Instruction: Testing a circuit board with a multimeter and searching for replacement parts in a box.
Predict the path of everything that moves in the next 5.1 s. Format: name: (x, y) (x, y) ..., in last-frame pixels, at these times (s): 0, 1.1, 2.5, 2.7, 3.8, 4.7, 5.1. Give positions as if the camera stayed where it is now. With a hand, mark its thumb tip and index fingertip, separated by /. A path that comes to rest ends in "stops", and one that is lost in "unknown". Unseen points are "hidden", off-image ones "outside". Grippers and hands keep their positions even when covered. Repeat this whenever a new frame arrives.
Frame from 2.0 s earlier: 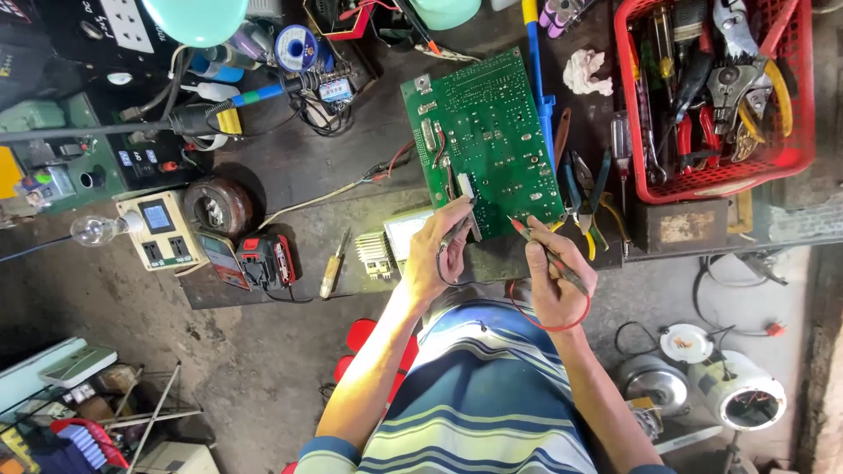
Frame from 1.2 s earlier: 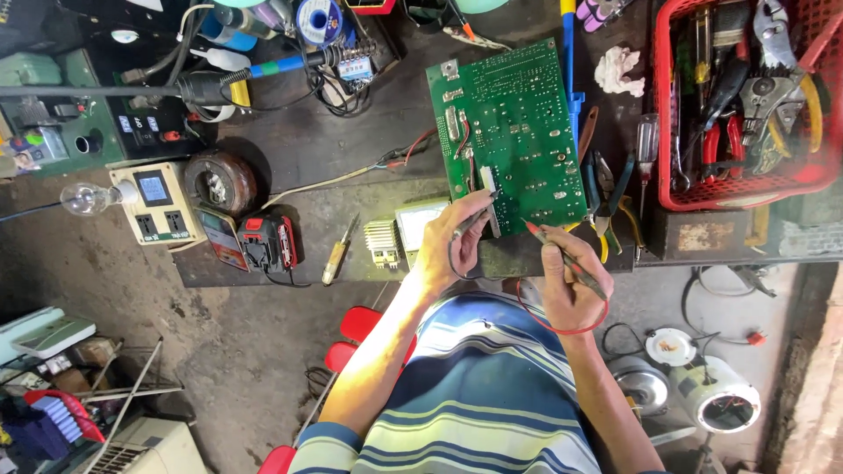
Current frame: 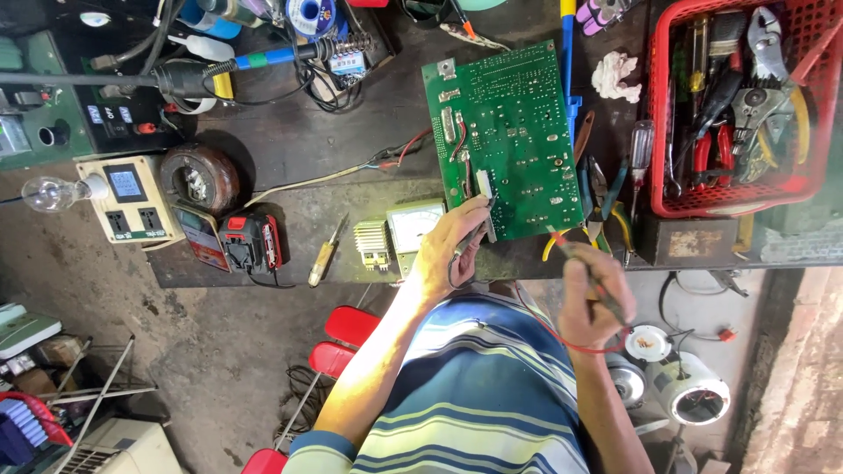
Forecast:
red multimeter probe: (587, 276) (543, 218) (540, 220) (540, 221) (537, 217) (527, 217) (536, 240)
black multimeter probe: (472, 236) (474, 237) (475, 241) (471, 236) (470, 219) (486, 223) (473, 183)
left hand: (484, 231)/(490, 213) (481, 236)/(489, 211) (482, 234)/(490, 213) (476, 230)/(485, 209) (480, 221)/(482, 198) (487, 234)/(486, 201) (487, 189)/(492, 178)
right hand: (573, 260)/(570, 255) (520, 204)/(523, 199) (519, 205)/(520, 200) (520, 206)/(522, 201) (515, 203)/(515, 201) (504, 202)/(513, 201) (513, 225)/(516, 220)

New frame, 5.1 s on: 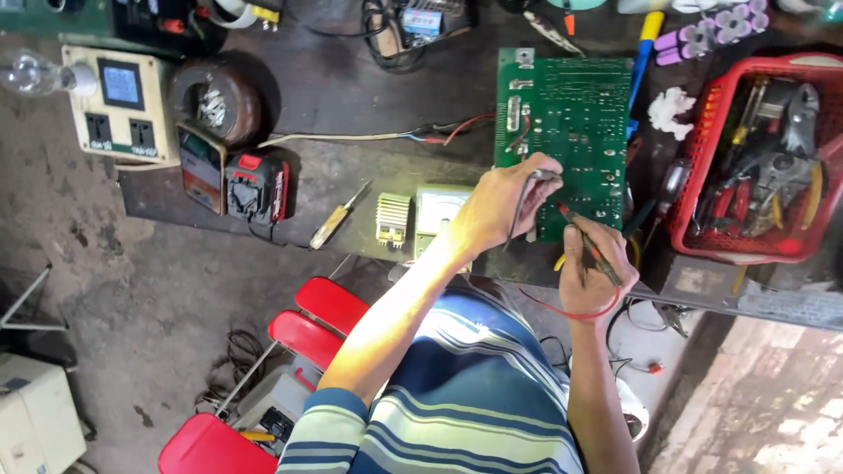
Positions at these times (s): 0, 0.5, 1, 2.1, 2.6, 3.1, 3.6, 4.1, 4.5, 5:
red multimeter probe: (590, 246) (591, 246) (583, 241) (586, 241) (585, 241) (597, 244) (593, 243) (592, 242) (593, 243) (604, 235)
black multimeter probe: (543, 176) (549, 179) (549, 171) (555, 170) (556, 171) (558, 172) (558, 170) (559, 169) (560, 169) (544, 197)
left hand: (556, 186)/(565, 176) (555, 183)/(561, 180) (559, 184)/(557, 184) (566, 184)/(558, 188) (569, 178)/(558, 187) (571, 180)/(562, 188) (571, 179)/(562, 186) (573, 178)/(559, 189) (571, 177)/(560, 189) (555, 206)/(562, 198)
right hand: (569, 227)/(574, 222) (569, 228)/(577, 222) (565, 224)/(570, 219) (566, 223)/(571, 218) (567, 223)/(571, 217) (578, 226)/(580, 223) (573, 226)/(575, 221) (574, 224)/(579, 219) (572, 225)/(576, 220) (586, 217)/(590, 211)

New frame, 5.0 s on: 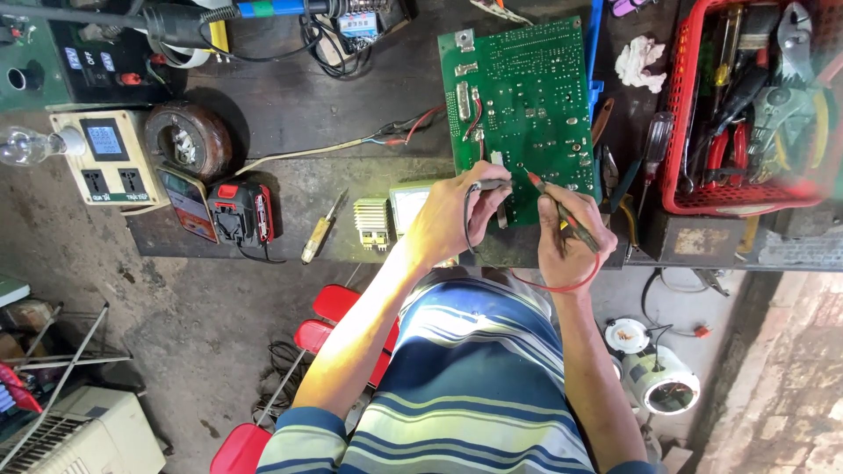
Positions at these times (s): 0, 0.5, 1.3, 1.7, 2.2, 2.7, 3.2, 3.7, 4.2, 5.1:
red multimeter probe: (565, 213) (561, 212) (560, 208) (557, 207) (557, 206) (559, 224) (554, 232) stops
black multimeter probe: (491, 184) (489, 189) (491, 194) (490, 211) (490, 193) (493, 169) (500, 165) stops
left hand: (504, 192)/(510, 182) (502, 193)/(512, 184) (503, 197)/(513, 182) (499, 205)/(510, 192) (501, 194)/(505, 186) (510, 176)/(515, 165) (512, 172)/(513, 163) (513, 168)/(515, 164) stops
right hand: (544, 197)/(547, 190) (537, 194)/(542, 187) (537, 191)/(541, 186) (533, 189)/(535, 185) (537, 189)/(539, 182) (540, 208)/(541, 202) (532, 213)/(535, 207) stops

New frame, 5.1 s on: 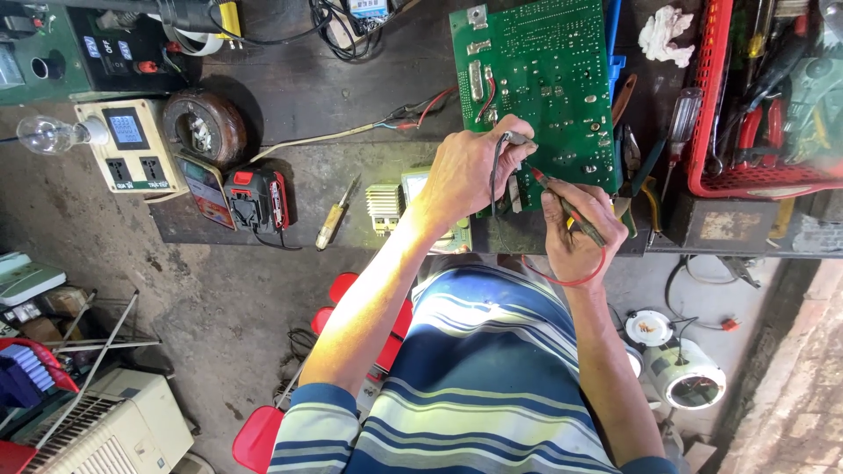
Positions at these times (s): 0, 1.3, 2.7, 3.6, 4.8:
red multimeter probe: (569, 209) (626, 275) (605, 272) (567, 262) (558, 196)
black multimeter probe: (515, 138) (580, 310) (567, 293) (532, 280) hidden
left hand: (529, 143)/(529, 144) (500, 175)/(493, 175) (504, 166)/(494, 143) (464, 168)/(485, 138) (478, 197)/(481, 200)
right hand: (548, 191)/(549, 186) (605, 268)/(617, 252) (585, 258)/(589, 243) (550, 247)/(554, 233) (519, 182)/(538, 171)

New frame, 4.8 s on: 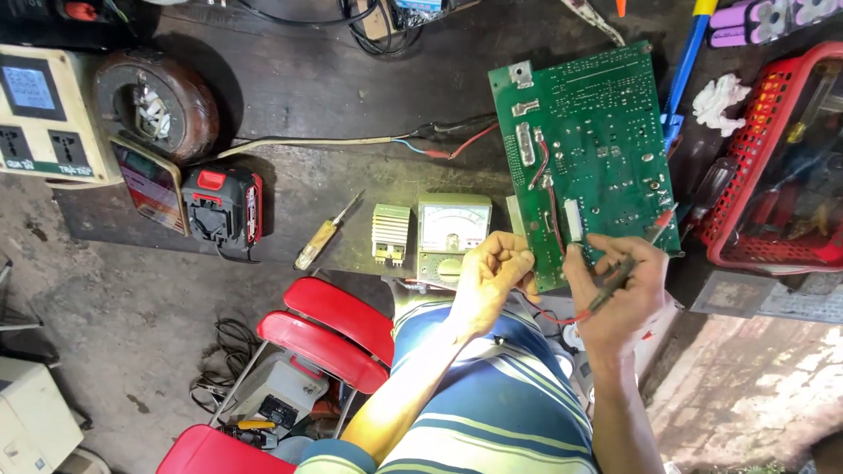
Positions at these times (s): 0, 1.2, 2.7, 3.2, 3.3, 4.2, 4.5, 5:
green circuit board: (586, 169) (588, 161) (573, 187) (528, 203) (521, 203) (517, 210) (515, 213) (510, 210)
red multimeter probe: (623, 271) (622, 262) (640, 311) (619, 308) (606, 307) (585, 322) (582, 325) (591, 337)
left hand: (530, 256)/(530, 257) (521, 253)/(521, 254) (530, 257)/(512, 245) (475, 265)/(457, 250) (464, 267)/(448, 245) (452, 272)/(444, 250) (453, 272)/(442, 257) (448, 262)/(443, 246)
right hand: (574, 244)/(605, 240) (578, 227)/(610, 236) (601, 281)/(616, 289) (581, 286)/(609, 282) (571, 287)/(591, 285) (557, 288)/(577, 301) stops

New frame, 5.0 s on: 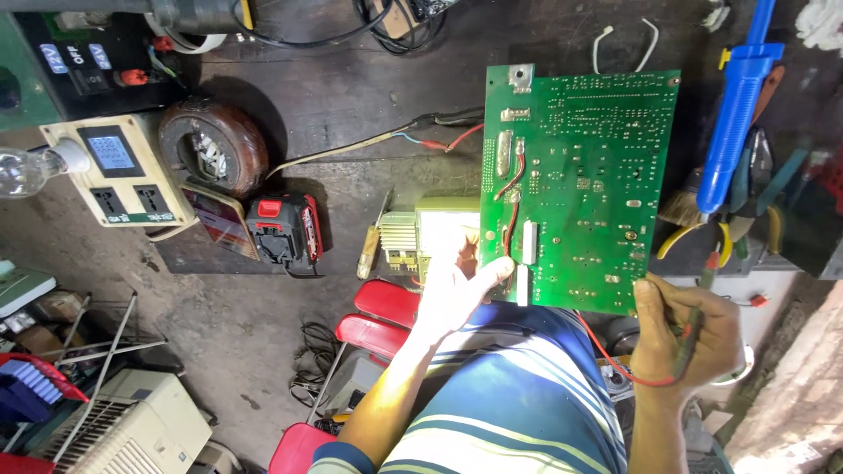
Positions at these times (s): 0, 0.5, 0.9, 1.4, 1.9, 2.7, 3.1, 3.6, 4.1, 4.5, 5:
red multimeter probe: (693, 327) (692, 330) (696, 327) (694, 331) (693, 333) (696, 328) (696, 327) (695, 314) stops
left hand: (511, 261)/(503, 243) (498, 262)/(471, 259) (495, 262)/(478, 252) (492, 264)/(478, 252) (488, 261)/(478, 247) (487, 258)/(475, 247) (490, 252)/(471, 250) (499, 253)/(482, 253) (506, 251)/(482, 256) (508, 252)/(477, 260) (509, 251)/(490, 256)
right hand: (643, 277)/(670, 288) (639, 278)/(674, 293) (641, 280)/(673, 291) (641, 281)/(674, 293) (640, 282)/(676, 298) (640, 281)/(677, 299) (640, 282)/(676, 298) (644, 276)/(676, 287) (650, 267)/(677, 275) stops

